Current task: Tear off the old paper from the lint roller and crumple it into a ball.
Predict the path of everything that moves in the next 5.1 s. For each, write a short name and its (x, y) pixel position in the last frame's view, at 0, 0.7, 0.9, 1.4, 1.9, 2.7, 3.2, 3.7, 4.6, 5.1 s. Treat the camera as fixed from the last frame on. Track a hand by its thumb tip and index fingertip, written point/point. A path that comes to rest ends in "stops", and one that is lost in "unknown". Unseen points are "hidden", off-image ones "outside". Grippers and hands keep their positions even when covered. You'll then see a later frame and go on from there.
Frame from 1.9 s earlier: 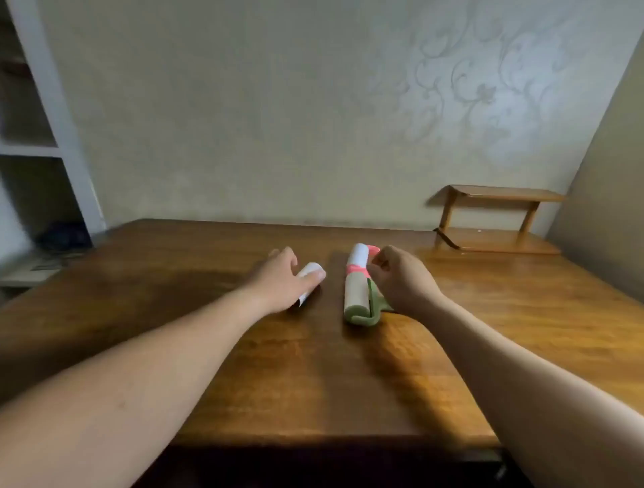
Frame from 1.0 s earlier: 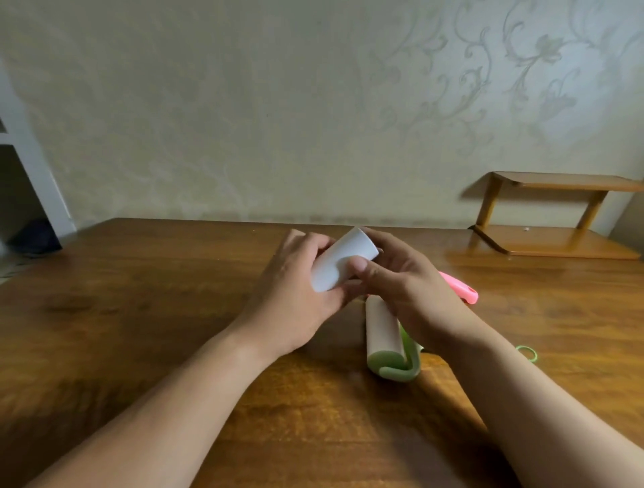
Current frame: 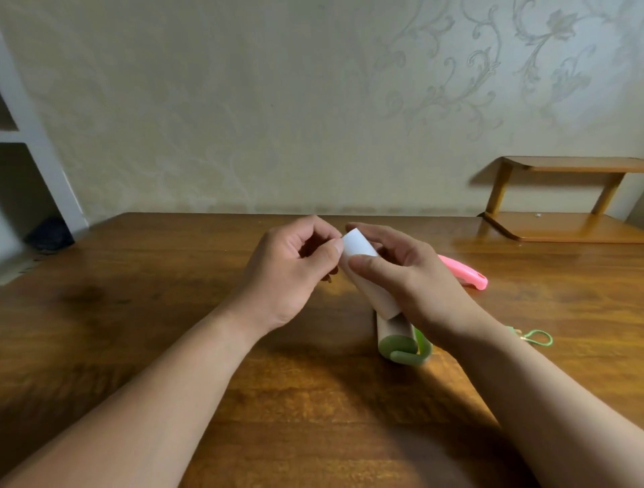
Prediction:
white lint roller refill roll: (370, 275) (363, 280) (366, 278) (370, 273) (383, 260) (375, 264) (392, 251) (386, 257) (394, 240) (406, 236)
white sticky paper sheet: hidden hidden hidden hidden (341, 238) (336, 250) (341, 245) (359, 287) (346, 272) (339, 263)
left hand: (333, 244)/(341, 250) (319, 248)/(338, 262) (335, 239)/(341, 256) (336, 248)/(340, 244) (317, 223)/(319, 240) (346, 234)/(341, 250) (312, 230)/(294, 237) (374, 268)/(359, 260) (335, 264)/(327, 254) (344, 260)/(335, 213)
right hand: (355, 256)/(349, 224) (349, 269)/(340, 234) (354, 264)/(341, 231) (355, 253)/(350, 229) (393, 237)/(370, 237) (356, 246)/(347, 241) (385, 219)/(356, 233) (357, 248)/(356, 249) (374, 228)/(373, 244) (384, 222)/(385, 232)

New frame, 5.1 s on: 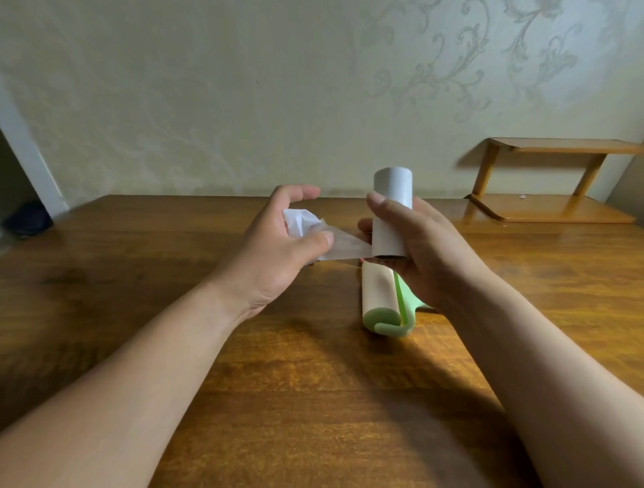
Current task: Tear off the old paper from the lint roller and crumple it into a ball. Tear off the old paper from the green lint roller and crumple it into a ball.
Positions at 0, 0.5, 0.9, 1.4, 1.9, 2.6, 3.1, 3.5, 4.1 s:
white lint roller refill roll: (391, 212) (402, 207) (378, 211) (288, 286) (314, 298) stops
white sticky paper sheet: (324, 237) (294, 223) (265, 226) (270, 235) (309, 219) (294, 239) (296, 249) (294, 252) hidden
left hand: (329, 236)/(320, 189) (317, 222)/(309, 234) (273, 222)/(279, 208) (266, 225)/(267, 223) (291, 191)/(315, 201) (289, 226)/(297, 230) (282, 240)/(293, 239) (281, 212)/(290, 215) (346, 243)/(352, 252)
right hand: (369, 197)/(370, 209) (389, 188)/(380, 201) (378, 196)/(366, 208) (284, 283)/(294, 265) (298, 236)/(309, 205) (392, 204)/(388, 204) (397, 209)/(395, 215) (382, 258)/(405, 285) (397, 258)/(404, 278)

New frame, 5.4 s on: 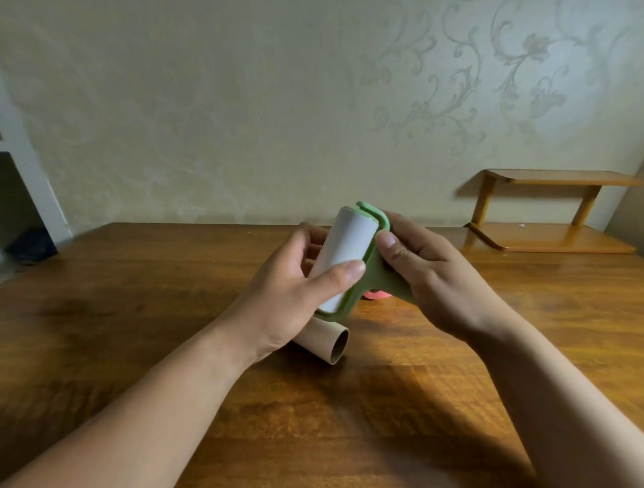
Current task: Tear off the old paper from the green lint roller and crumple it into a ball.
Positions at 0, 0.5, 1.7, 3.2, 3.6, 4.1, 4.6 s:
green lint roller: (349, 260) (355, 270) (353, 270) (357, 279) (349, 263) (349, 263) (333, 250)
left hand: (359, 257)/(348, 237) (326, 226)/(360, 238) (348, 245)/(346, 250) (342, 244)/(338, 251) (343, 242)/(329, 243) (343, 241)/(337, 238) (342, 229)/(312, 204)
right hand: (382, 234)/(358, 215) (377, 233)/(356, 211) (374, 227)/(378, 235) (392, 231)/(372, 236) (368, 235)/(364, 232) (379, 230)/(372, 239) (378, 233)/(380, 202)

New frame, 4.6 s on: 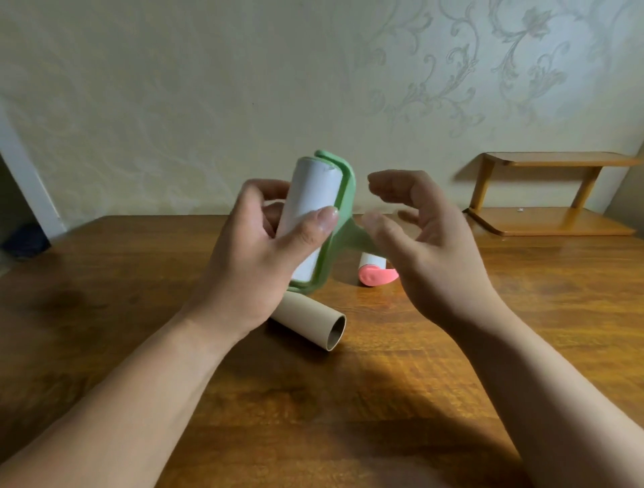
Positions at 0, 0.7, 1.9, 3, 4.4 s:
green lint roller: (316, 220) (338, 253) (321, 229) (334, 239) (303, 239)
white sticky paper sheet: hidden hidden hidden (357, 203) (351, 218)
left hand: (334, 210)/(304, 187) (338, 236)/(345, 225) (351, 242)/(302, 220) (313, 209)/(352, 211) (307, 202)/(313, 216)
right hand: (372, 215)/(374, 184) (369, 211)/(373, 215) (366, 227)/(362, 233) (368, 207)/(372, 226) (403, 209)/(392, 207)

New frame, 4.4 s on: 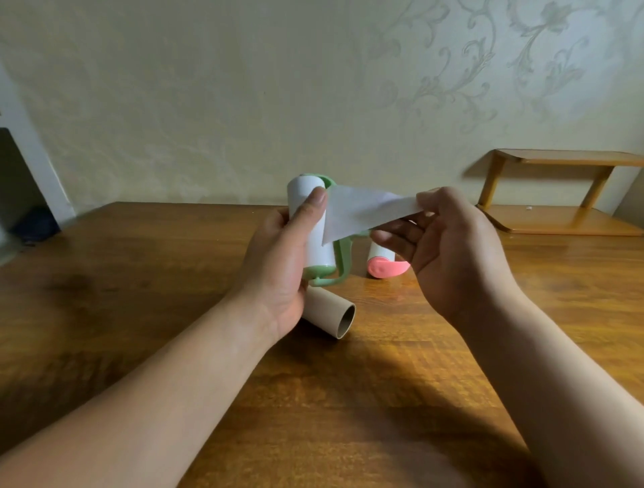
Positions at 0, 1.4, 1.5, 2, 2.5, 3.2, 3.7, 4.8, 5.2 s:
green lint roller: (316, 228) (294, 216) (293, 218) (282, 226) (251, 215) (240, 211) (216, 202) (217, 202) (208, 198)
white sticky paper sheet: (364, 209) (383, 216) (383, 215) (380, 230) (384, 225) (407, 242) (299, 254) (269, 262) (296, 258)
left hand: (322, 191)/(326, 206) (290, 189)/(301, 200) (284, 194)/(297, 201) (294, 196)/(287, 203) (236, 184)/(253, 190) (219, 185)/(233, 186) (189, 176)/(205, 176) (192, 176)/(208, 177) (179, 173)/(197, 175)
right hand: (417, 202)/(406, 199) (464, 195)/(458, 194) (466, 195)/(459, 193) (469, 198)/(457, 194) (476, 201)/(464, 197) (415, 221)/(424, 212) (316, 252)/(318, 237) (269, 274)/(272, 248) (299, 258)/(298, 242)

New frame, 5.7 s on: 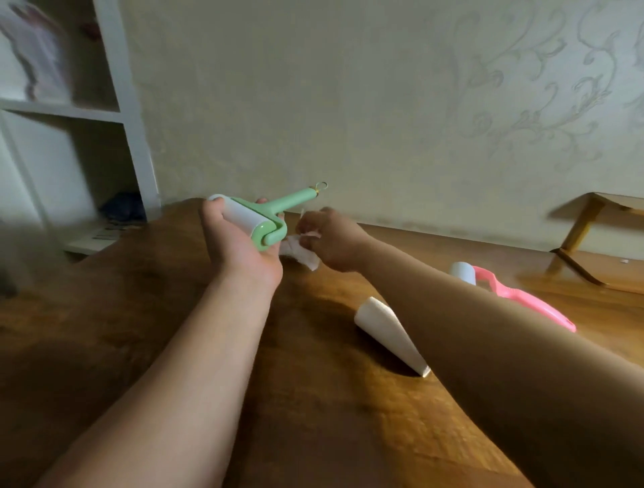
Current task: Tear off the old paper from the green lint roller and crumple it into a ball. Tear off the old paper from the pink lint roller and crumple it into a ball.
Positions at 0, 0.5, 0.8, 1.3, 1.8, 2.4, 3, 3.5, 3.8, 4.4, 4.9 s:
green lint roller: (251, 219) (260, 228) (235, 224) (248, 228) (309, 243) (327, 243) (459, 279) (491, 354) (486, 369) stops
pink lint roller: (470, 276) (470, 276) (470, 276) (470, 276) (470, 276) (470, 276) (470, 276) (470, 276) (470, 276) (490, 257) (458, 259)
white sticky paper sheet: (300, 251) (350, 263) (326, 238) (311, 251) (375, 284) (383, 285) (411, 294) (444, 304) (444, 304) (444, 304) hidden
left hand: (227, 201)/(245, 202) (243, 207)/(259, 212) (218, 208)/(231, 209) (233, 212)/(248, 212) (295, 222)/(308, 222) (313, 218)/(328, 218) (446, 225)/(458, 251) (416, 252)/(408, 286) (435, 277)/(411, 302) (437, 251)/(430, 269) (488, 272)/(453, 244)
right hand: (301, 238)/(297, 234) (351, 265)/(339, 252) (326, 249)/(320, 231) (313, 242)/(306, 242) (389, 281)/(376, 276) (391, 263)/(384, 263) (485, 253)/(464, 281) (499, 315)/(523, 348) (501, 318)/(507, 327) (512, 267)/(519, 293) (488, 260)/(505, 287)

